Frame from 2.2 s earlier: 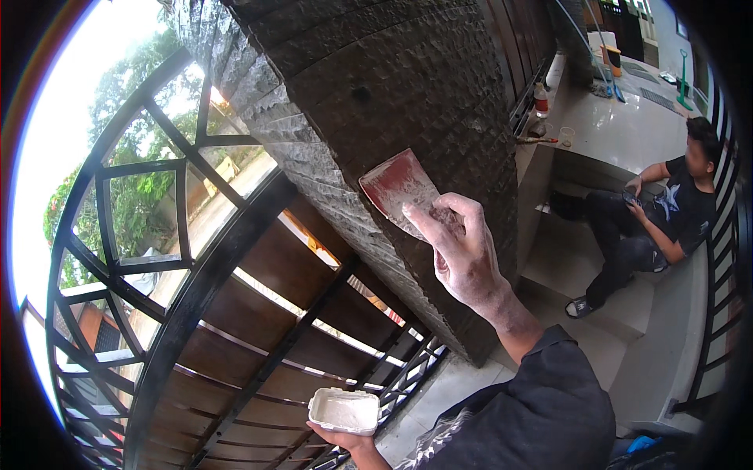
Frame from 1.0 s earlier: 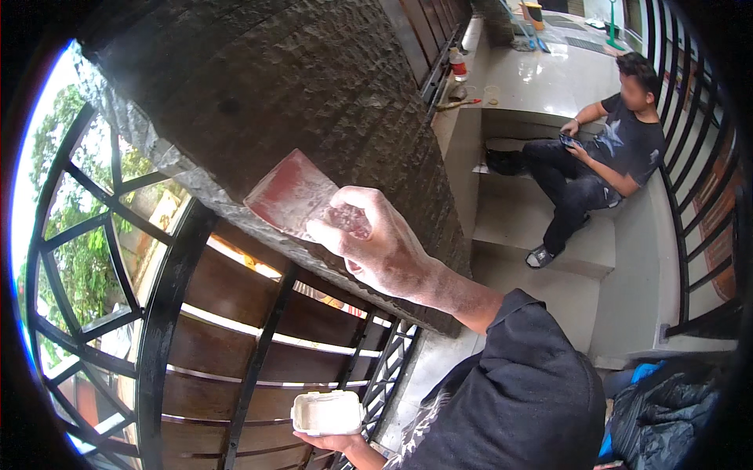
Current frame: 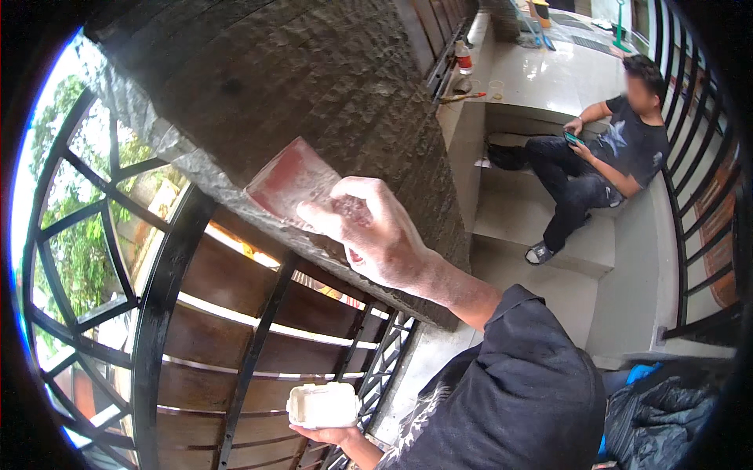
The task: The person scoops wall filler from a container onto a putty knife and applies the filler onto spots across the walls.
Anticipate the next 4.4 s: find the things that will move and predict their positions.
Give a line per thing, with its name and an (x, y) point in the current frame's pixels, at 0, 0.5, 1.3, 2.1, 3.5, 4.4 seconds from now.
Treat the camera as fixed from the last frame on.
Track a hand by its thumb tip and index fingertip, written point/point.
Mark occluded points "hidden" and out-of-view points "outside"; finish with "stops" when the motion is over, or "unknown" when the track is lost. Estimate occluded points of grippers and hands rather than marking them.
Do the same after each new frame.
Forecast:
red putty knife: (313, 197) (325, 204) (323, 201) (327, 199) (298, 415) outside
white plastic filler container: (324, 405) (323, 406) (324, 413) (326, 412) outside outside
left hand: (291, 426)/(294, 393) (292, 426)/(293, 396) (294, 435)/(295, 404) (295, 434)/(296, 403) outside outside
right hand: (328, 233)/(307, 214) (353, 221)/(335, 217) (339, 230)/(338, 199) (345, 230)/(341, 196) (303, 409)/(303, 412) outside

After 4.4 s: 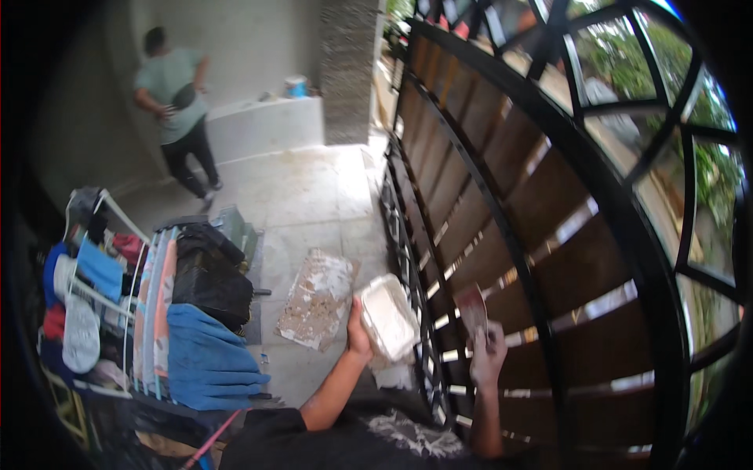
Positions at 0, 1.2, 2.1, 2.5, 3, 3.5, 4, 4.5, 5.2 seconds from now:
red putty knife: (475, 320) (422, 420) outside outside outside hidden hidden outside outside
white plastic filler container: (388, 317) (440, 372) outside outside outside outside outside outside outside
left hand: (350, 298)/(379, 289) (453, 330)/(471, 366) outside outside outside outside outside outside outside/(468, 468)
right hand: (479, 332)/(478, 330) (410, 432)/(415, 434) outside outside outside unknown

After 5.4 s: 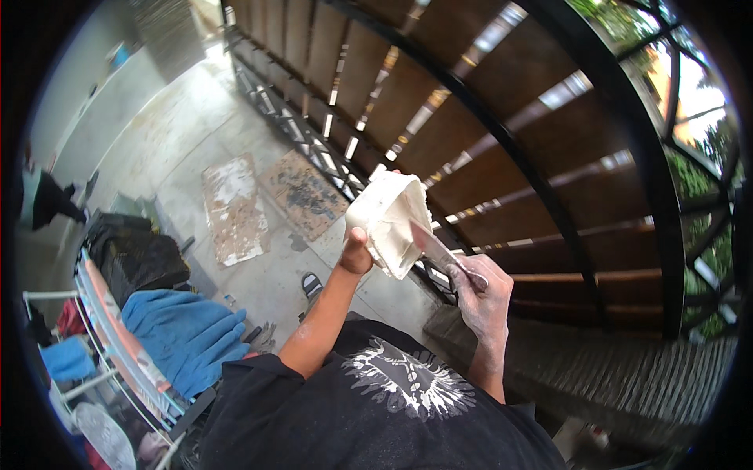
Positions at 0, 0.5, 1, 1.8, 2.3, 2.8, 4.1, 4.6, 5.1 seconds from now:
red putty knife: (444, 256) (346, 162) (254, 125) (121, 152) (93, 132) (81, 131) (44, 151) hidden hidden
white plastic filler container: (389, 221) (285, 140) (211, 139) (114, 196) (96, 173) (93, 170) (58, 173) (46, 192) (33, 229)
left hand: (355, 235)/(393, 179) (244, 159)/(278, 116) (196, 157)/(197, 135) (107, 241)/(105, 216) (96, 209)/(88, 197) (93, 194)/(82, 193) (60, 177)/(55, 191) (48, 191)/(46, 207) (35, 230)/(35, 244)
right hand: (454, 271)/(458, 263) (361, 166)/(360, 159) (262, 116)/(265, 122) (128, 142)/(118, 146) (101, 117)/(93, 124) (85, 120)/(81, 125) (46, 144)/(43, 148) unknown

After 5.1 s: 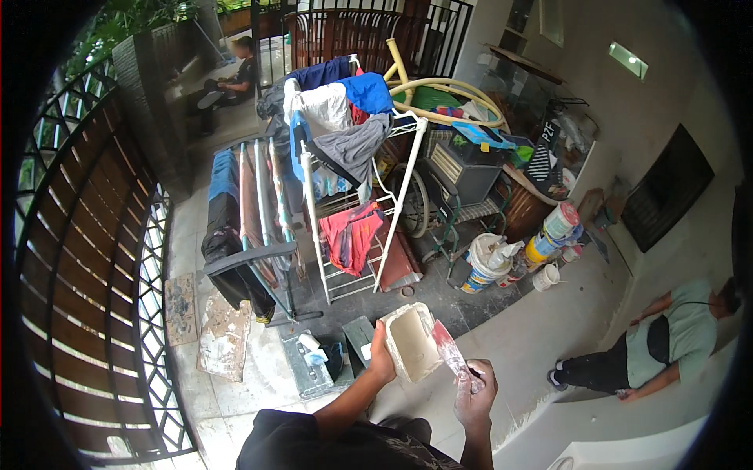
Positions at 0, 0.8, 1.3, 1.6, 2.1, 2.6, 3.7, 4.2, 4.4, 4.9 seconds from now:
red putty knife: (454, 357) (523, 273) (550, 226) (555, 210) (561, 235) (550, 337) outside outside outside outside
white plastic filler container: (413, 342) (483, 290) (512, 232) (519, 223) (541, 259) (530, 359) outside outside outside outside
left hand: (372, 321)/(406, 314) (459, 281)/(470, 268) (491, 226)/(497, 218) (502, 220)/(503, 209) (535, 278)/(524, 250) (527, 397)/(506, 366) outside outside outside outside
right hand: (460, 374)/(466, 365) (532, 277)/(533, 272) (558, 229)/(559, 225) (563, 211)/(564, 207) (567, 230)/(567, 228) (557, 325)/(557, 321) outside outside outside outside

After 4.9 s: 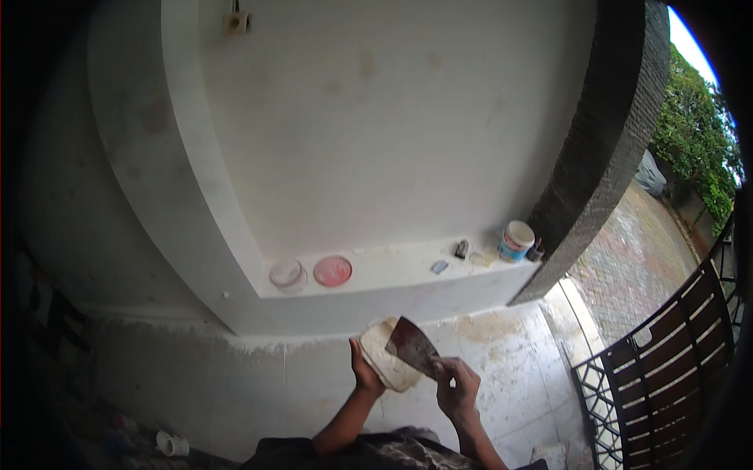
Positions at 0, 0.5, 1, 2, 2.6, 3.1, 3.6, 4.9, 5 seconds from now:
red putty knife: (419, 350) (371, 343) (352, 358) (346, 362) (344, 328) (359, 274) (373, 168) (362, 115) (369, 112)
white plastic filler container: (389, 355) (332, 350) (306, 355) hidden (300, 347) (267, 335) (232, 295) (214, 280) (216, 279)
left hand: (346, 338)/(381, 324) (284, 344)/(316, 323) (261, 357)/(290, 331) unknown
right hand: (439, 365)/(437, 358) (386, 361)/(404, 332) (377, 370)/(375, 358) (362, 368)/(365, 357) (357, 345)/(346, 340) (369, 288)/(361, 286) (383, 176)/(371, 174) (358, 131)/(366, 118) (362, 127)/(371, 115)

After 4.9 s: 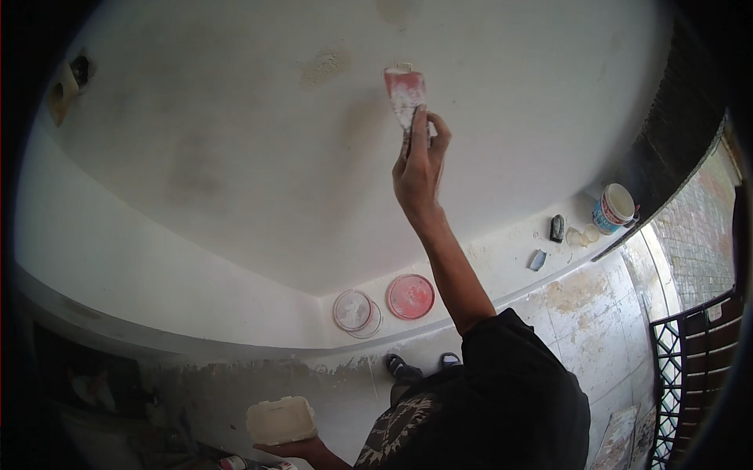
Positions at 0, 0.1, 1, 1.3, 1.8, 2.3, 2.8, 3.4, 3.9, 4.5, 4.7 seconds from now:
red putty knife: (408, 102) (420, 91) (467, 92) (457, 97) (450, 93) (448, 92) (417, 83) (422, 82) (422, 81) (399, 72) (383, 73)
left hand: (255, 444)/(255, 414) (256, 443)/(256, 414) (260, 448)/(256, 419) (259, 447)/(259, 417) (258, 449)/(257, 420) (257, 445)/(257, 415) (257, 449)/(256, 417) (259, 458)/(256, 427) stops
right hand: (409, 135)/(420, 107) (416, 125)/(429, 99) (479, 101)/(475, 111) (473, 106)/(466, 117) (468, 103)/(462, 114) (465, 102)/(462, 115) (412, 96)/(416, 103) (422, 95)/(424, 97) (420, 94)/(423, 96) (380, 89)/(386, 91) (378, 95)/(384, 97)

